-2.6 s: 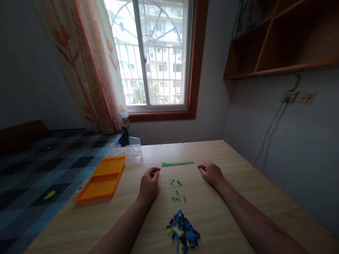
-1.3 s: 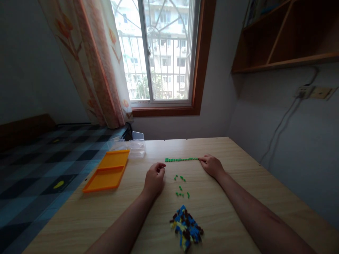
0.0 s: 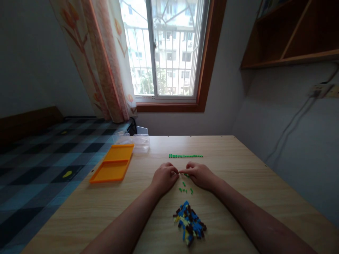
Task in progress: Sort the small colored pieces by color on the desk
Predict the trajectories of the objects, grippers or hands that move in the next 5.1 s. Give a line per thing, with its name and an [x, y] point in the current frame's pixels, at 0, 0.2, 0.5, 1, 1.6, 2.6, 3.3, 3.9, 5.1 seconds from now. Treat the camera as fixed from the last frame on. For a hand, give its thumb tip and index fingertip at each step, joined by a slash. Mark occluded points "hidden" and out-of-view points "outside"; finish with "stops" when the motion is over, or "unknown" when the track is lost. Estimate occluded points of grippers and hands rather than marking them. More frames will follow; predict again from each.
small green piece: [180, 173] [183, 171] [195, 166] [195, 168] [197, 166] [205, 156] [204, 156] hidden [204, 156]
small green piece: [185, 174] [185, 174] [185, 174] [185, 174] [185, 174] [185, 174] [185, 174] [185, 174] [194, 169]
right hand: [189, 174]/[179, 172] [190, 171]/[182, 171] [197, 168]/[194, 169] [197, 168]/[196, 169] [198, 166]/[197, 168] [208, 157]/[205, 156] [207, 157]/[204, 156] [197, 164]/[193, 163] [194, 169]/[195, 170]

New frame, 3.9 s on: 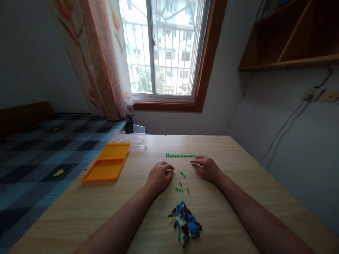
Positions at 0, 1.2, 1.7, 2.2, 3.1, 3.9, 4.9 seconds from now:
small green piece: [182, 173] [190, 169] [207, 156] [205, 156] [203, 156] stops
small green piece: [174, 174] hidden hidden hidden hidden [176, 174] [207, 155]
right hand: [194, 164]/[190, 163] [191, 169]/[192, 170] [206, 156]/[206, 158] [209, 157]/[205, 156] [207, 155]/[203, 151] [179, 174]/[176, 174] [208, 155]/[207, 156]

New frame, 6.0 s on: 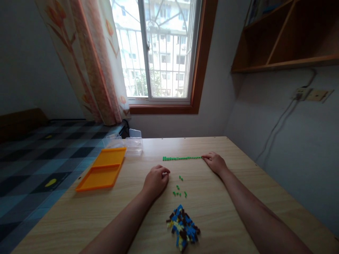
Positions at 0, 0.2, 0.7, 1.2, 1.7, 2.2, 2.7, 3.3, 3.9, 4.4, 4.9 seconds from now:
small green piece: [180, 177] [180, 177] [180, 177] [180, 177] [182, 174] [185, 172] [192, 179] [188, 178] [189, 179] [189, 176] [209, 156]
right hand: [204, 157]/[202, 157] [204, 158]/[202, 158] [200, 158]/[194, 155] [184, 177]/[179, 178] [184, 173]/[182, 175] [189, 172]/[185, 173] [196, 182]/[191, 181] [190, 178]/[187, 178] [191, 179]/[189, 178] [191, 176]/[189, 177] [210, 156]/[209, 156]

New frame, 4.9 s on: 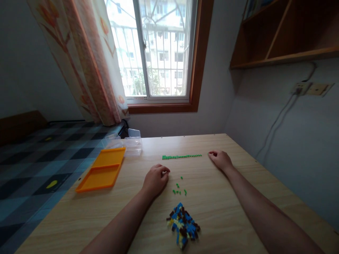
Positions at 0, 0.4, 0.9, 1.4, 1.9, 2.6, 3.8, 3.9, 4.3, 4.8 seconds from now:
small green piece: [182, 178] [182, 178] [182, 178] [182, 178] [182, 178] [182, 178] [182, 178] [182, 178] [189, 176] [191, 177]
left hand: [166, 174]/[170, 173] [166, 174]/[170, 173] [166, 174]/[170, 173] [166, 174]/[170, 173] [166, 174]/[170, 173] [166, 174]/[170, 173] [172, 181]/[179, 180] [174, 182]/[180, 182] [175, 183]/[180, 185] [172, 180]/[177, 180]
right hand: [209, 154]/[208, 154] [206, 156]/[205, 155] [206, 155]/[203, 154] [205, 155]/[203, 155] [205, 155]/[203, 155] [207, 154]/[205, 153] [189, 178]/[182, 177] [188, 179]/[181, 179] [191, 177]/[190, 179] [192, 177]/[192, 179]

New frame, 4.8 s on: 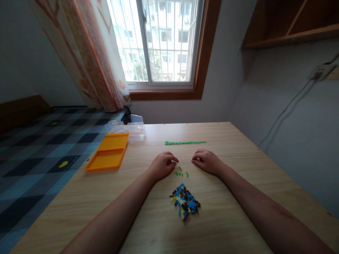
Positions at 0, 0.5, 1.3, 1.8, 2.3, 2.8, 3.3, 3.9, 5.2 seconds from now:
small green piece: [192, 161] [210, 146] [207, 141] stops
small green piece: [187, 173] [187, 173] [187, 173] [187, 173] [187, 173] [187, 173] [187, 173] [188, 174] [212, 149]
right hand: [193, 161]/[193, 163] [211, 146]/[210, 147] [208, 141]/[207, 142] [208, 141]/[207, 142] [208, 141]/[208, 140] [204, 146]/[205, 147] [189, 171]/[188, 171] [191, 175]/[188, 176] [212, 149]/[211, 150]

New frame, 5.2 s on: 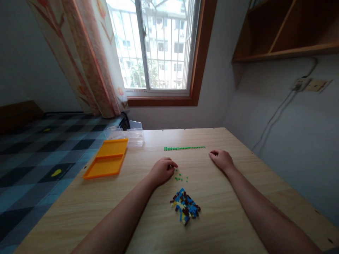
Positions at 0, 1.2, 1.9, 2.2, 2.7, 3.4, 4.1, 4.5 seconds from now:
small green piece: [210, 154] [207, 146] stops
right hand: [210, 154]/[209, 155] [208, 146]/[206, 146] stops

